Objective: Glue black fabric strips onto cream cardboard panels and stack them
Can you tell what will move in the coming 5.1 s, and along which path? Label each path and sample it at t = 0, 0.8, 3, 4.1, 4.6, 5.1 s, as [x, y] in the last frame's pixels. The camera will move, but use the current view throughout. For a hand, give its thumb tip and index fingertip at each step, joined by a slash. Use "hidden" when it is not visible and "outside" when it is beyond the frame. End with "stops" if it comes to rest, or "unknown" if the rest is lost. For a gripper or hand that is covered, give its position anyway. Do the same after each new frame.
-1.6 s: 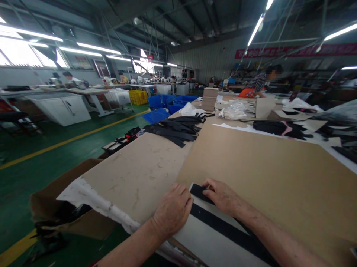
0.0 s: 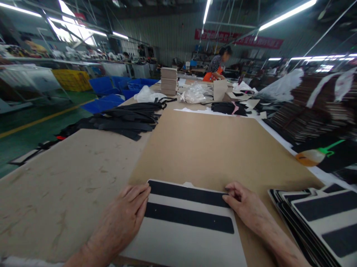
cream cardboard panel with black strips: [189, 222] [185, 226] outside [347, 213] outside outside
stack of black and cream panels: [318, 231] [318, 231] outside outside outside outside
left hand: [146, 200]/[154, 189] [175, 232]/[176, 188] [299, 234]/[265, 201] unknown
right hand: [226, 195]/[225, 192] [218, 208]/[193, 190] outside outside outside outside

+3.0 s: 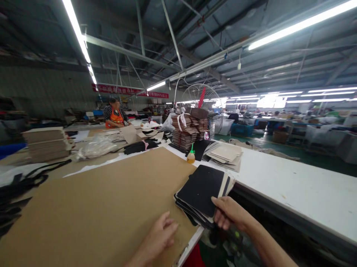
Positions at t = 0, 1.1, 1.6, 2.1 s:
cream cardboard panel with black strips: [202, 189] [202, 190] [202, 176] [199, 168]
stack of black and cream panels: [202, 196] [203, 192] [205, 177] [200, 168]
right hand: [212, 198]/[216, 210] [209, 169]/[211, 172] [213, 167]/[208, 166] [211, 157]/[205, 157]

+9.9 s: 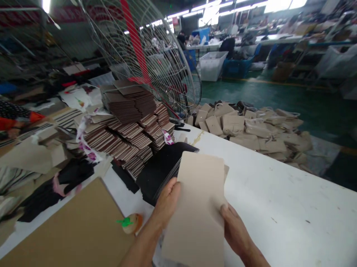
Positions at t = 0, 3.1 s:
stack of plain cream panels: [196, 208] outside
left hand: [178, 182]/[183, 187] outside
right hand: [220, 201]/[211, 198] outside

